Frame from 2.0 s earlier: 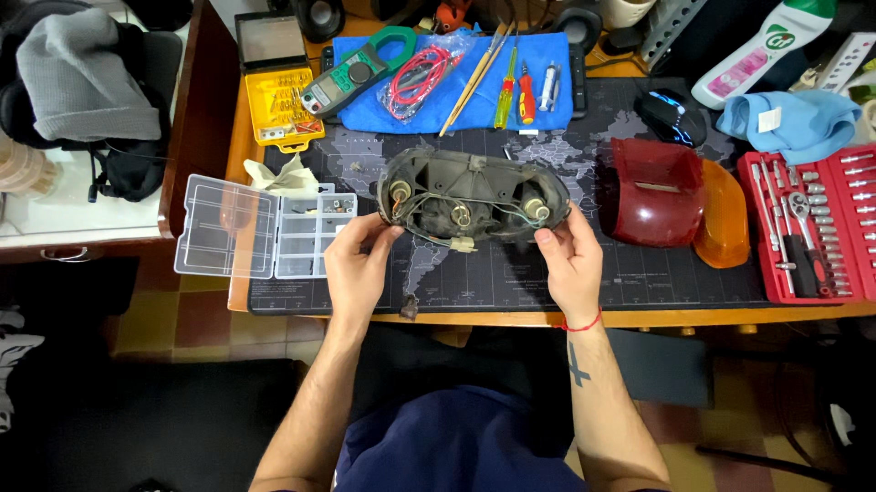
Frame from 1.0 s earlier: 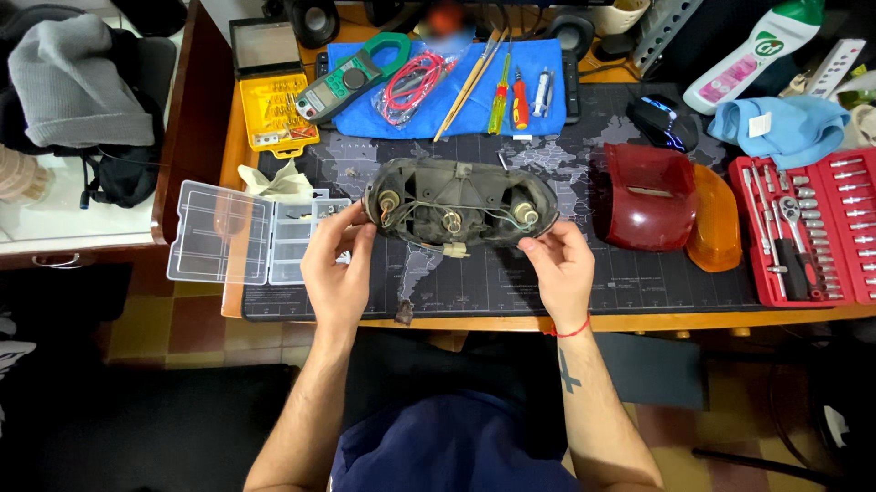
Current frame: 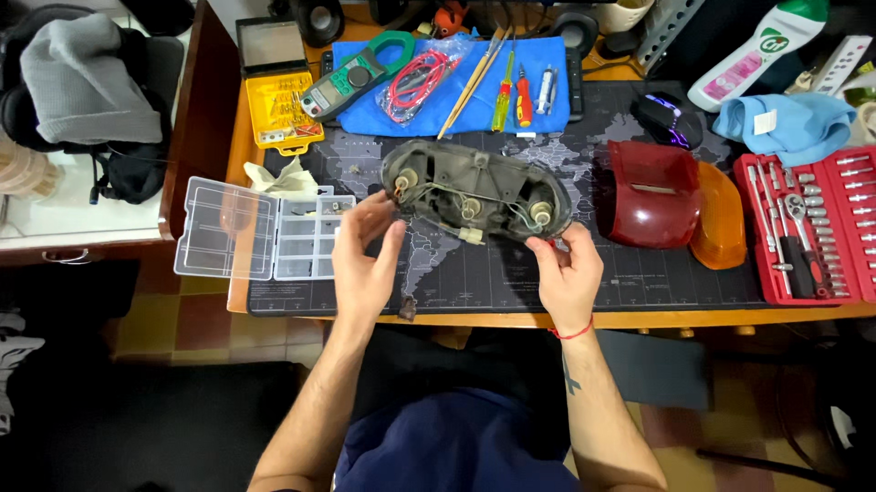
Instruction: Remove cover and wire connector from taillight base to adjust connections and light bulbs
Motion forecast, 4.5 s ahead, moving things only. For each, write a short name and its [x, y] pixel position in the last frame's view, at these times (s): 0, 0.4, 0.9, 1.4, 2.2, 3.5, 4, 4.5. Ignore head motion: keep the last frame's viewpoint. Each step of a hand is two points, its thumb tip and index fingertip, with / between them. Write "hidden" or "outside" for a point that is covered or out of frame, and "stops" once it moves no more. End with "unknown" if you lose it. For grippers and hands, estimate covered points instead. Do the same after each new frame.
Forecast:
taillight base with bulb sockets and wiring: [475, 191] [476, 190] [483, 187] [500, 180] [494, 187] [472, 190] [473, 190] [458, 197]
left hand: [400, 224]/[381, 208] [411, 223]/[399, 209] [435, 220]/[427, 232] [408, 228]/[410, 235] [417, 225]/[414, 212] [454, 242]/[454, 201] [475, 243]/[471, 205] [457, 237]/[452, 202]
right hand: [537, 236]/[547, 230] [539, 235]/[547, 232] [538, 236]/[543, 231] [552, 233]/[559, 232] [550, 234]/[559, 234] [532, 239]/[541, 237] [530, 241]/[539, 238] [505, 248]/[519, 248]

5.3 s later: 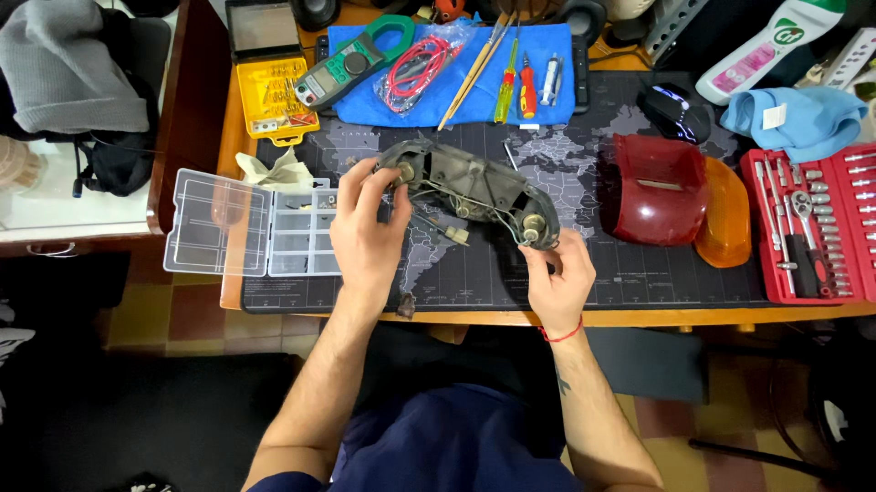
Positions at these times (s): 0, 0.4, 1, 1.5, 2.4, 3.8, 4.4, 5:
taillight base with bulb sockets and wiring: [468, 191] [474, 185] [468, 175] [471, 177] [492, 179] [518, 180] stops
left hand: [399, 187]/[398, 176] [408, 187]/[407, 169] [531, 233]/[532, 205] [526, 233]/[526, 206] [406, 183]/[393, 154] [433, 211]/[426, 204] stops
right hand: [529, 240]/[538, 237] [536, 231]/[543, 230] [533, 233]/[536, 230] [533, 235]/[539, 235] [546, 227]/[559, 220] [461, 223]/[465, 194] [451, 207]/[460, 196] [448, 204]/[454, 194]

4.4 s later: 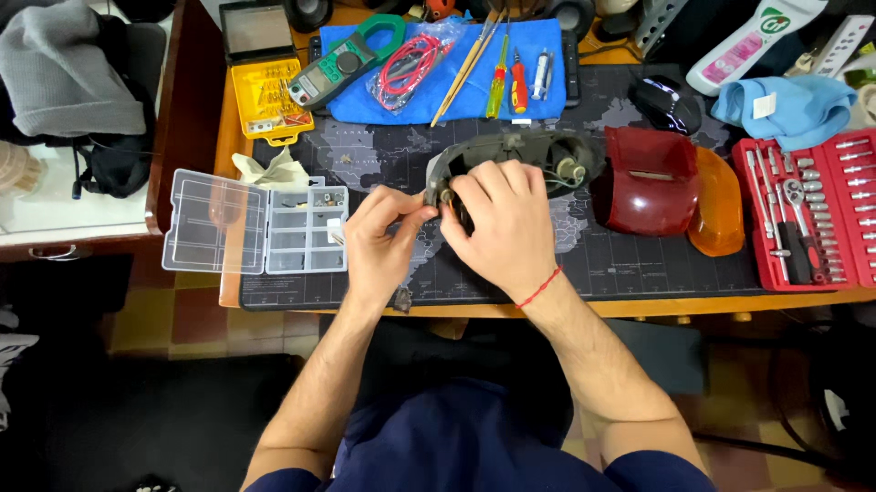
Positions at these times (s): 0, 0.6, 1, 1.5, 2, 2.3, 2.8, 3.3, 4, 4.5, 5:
taillight base with bulb sockets and wiring: [515, 174] [510, 176] [504, 164] [511, 173] [504, 171] [517, 178] [505, 175] [494, 165] [493, 164] [488, 160] [506, 167]
left hand: [431, 205]/[424, 204] [427, 204]/[423, 203] [424, 203]/[421, 208] [420, 201]/[420, 199] [410, 194]/[411, 189] [431, 204]/[429, 197] [417, 203]/[415, 170] [417, 195]/[410, 147] [417, 186]/[406, 138] [415, 181]/[402, 135] [438, 202]/[428, 154]
right hand: [444, 200]/[453, 188] [442, 197]/[447, 187] [440, 195]/[440, 189] [434, 211]/[441, 183] [527, 210]/[522, 201] [489, 201]/[507, 198] [477, 199]/[501, 213] [475, 192]/[496, 195] [475, 215]/[494, 204] [501, 197]/[505, 193] [484, 194]/[504, 192]

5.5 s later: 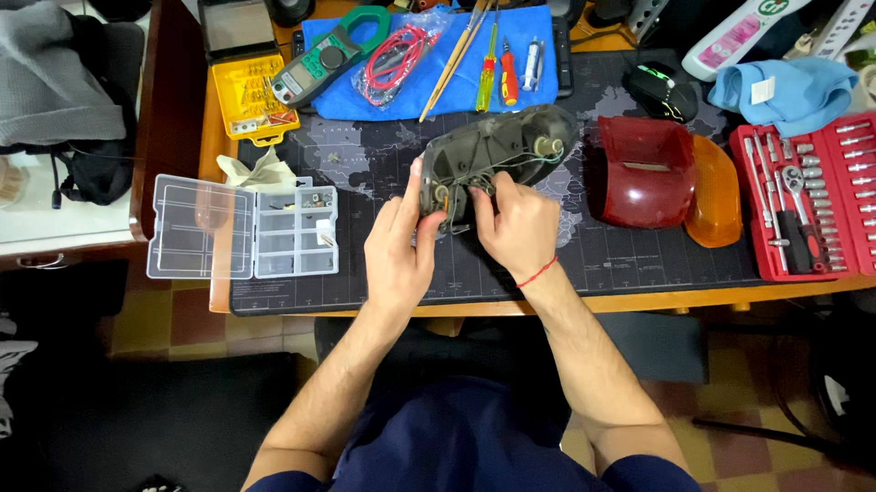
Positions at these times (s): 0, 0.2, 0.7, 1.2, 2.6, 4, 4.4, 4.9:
taillight base with bulb sockets and wiring: [495, 161] [497, 163] [485, 160] [490, 165] [448, 170] [427, 176] stops
left hand: [437, 213]/[414, 166] [439, 211]/[418, 164] [419, 200]/[400, 149] [420, 202]/[407, 151] [355, 170]/[357, 137] [434, 210]/[345, 176] [441, 204]/[320, 172] [440, 209]/[326, 166]
right hand: [475, 192]/[493, 199] [477, 190]/[496, 204] [463, 184]/[490, 202] [466, 189]/[491, 187] [513, 203]/[519, 194] [490, 204]/[498, 196] [489, 208]/[495, 198] [490, 211]/[499, 207]

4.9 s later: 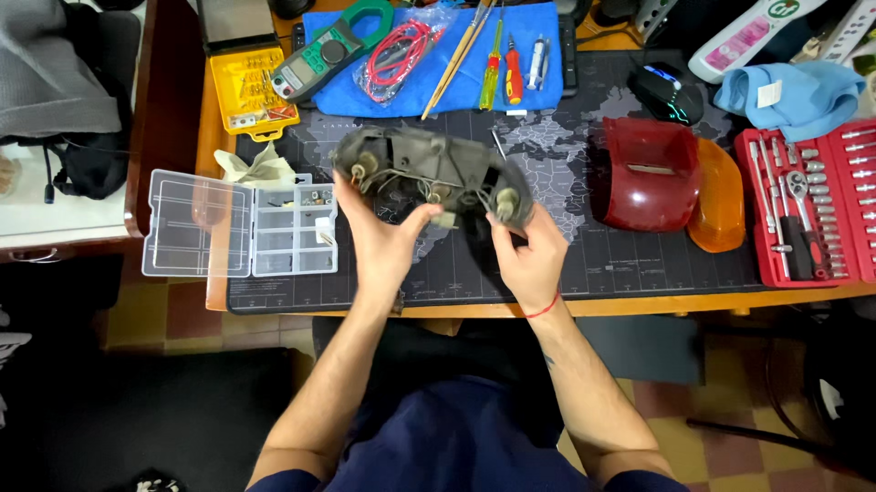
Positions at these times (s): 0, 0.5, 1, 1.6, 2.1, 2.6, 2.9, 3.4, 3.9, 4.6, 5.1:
taillight base with bulb sockets and wiring: [433, 175] [466, 189] [445, 166] [449, 169] stops
left hand: [442, 209]/[326, 163] [391, 213]/[393, 184] [416, 221]/[383, 178] [417, 235]/[396, 198] [419, 235]/[403, 198] [414, 231]/[400, 193] stops
right hand: [493, 212]/[502, 208] [491, 235]/[484, 240] [507, 230]/[488, 240] [527, 205]/[532, 193] [471, 196]/[494, 182] [468, 196]/[483, 183] [474, 194]/[487, 183] [474, 196]/[485, 178] [474, 195]/[483, 178] [475, 197]/[486, 179] [474, 196]/[479, 176]

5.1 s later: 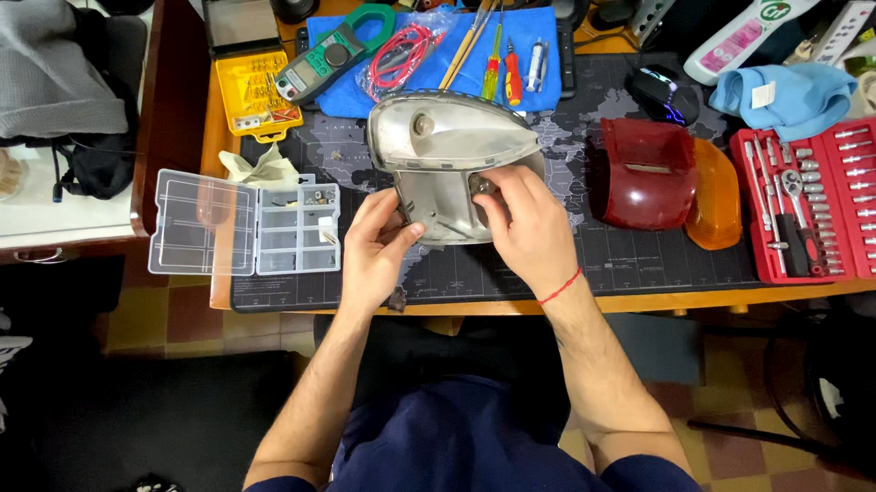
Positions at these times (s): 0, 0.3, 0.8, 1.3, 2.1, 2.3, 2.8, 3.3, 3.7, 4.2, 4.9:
left hand: [416, 226]/[404, 188] [417, 221]/[404, 183] [414, 223]/[402, 184] [415, 223]/[403, 184] [408, 212]/[398, 170] [409, 202]/[400, 162] [394, 183]/[396, 154] [383, 181]/[389, 158] stops
right hand: [475, 194]/[479, 174] [476, 191]/[485, 171] [472, 188]/[481, 174] [475, 186]/[484, 175] [469, 184]/[476, 167] [465, 182]/[473, 164] [460, 188]/[473, 176] [449, 200]/[461, 181] stops

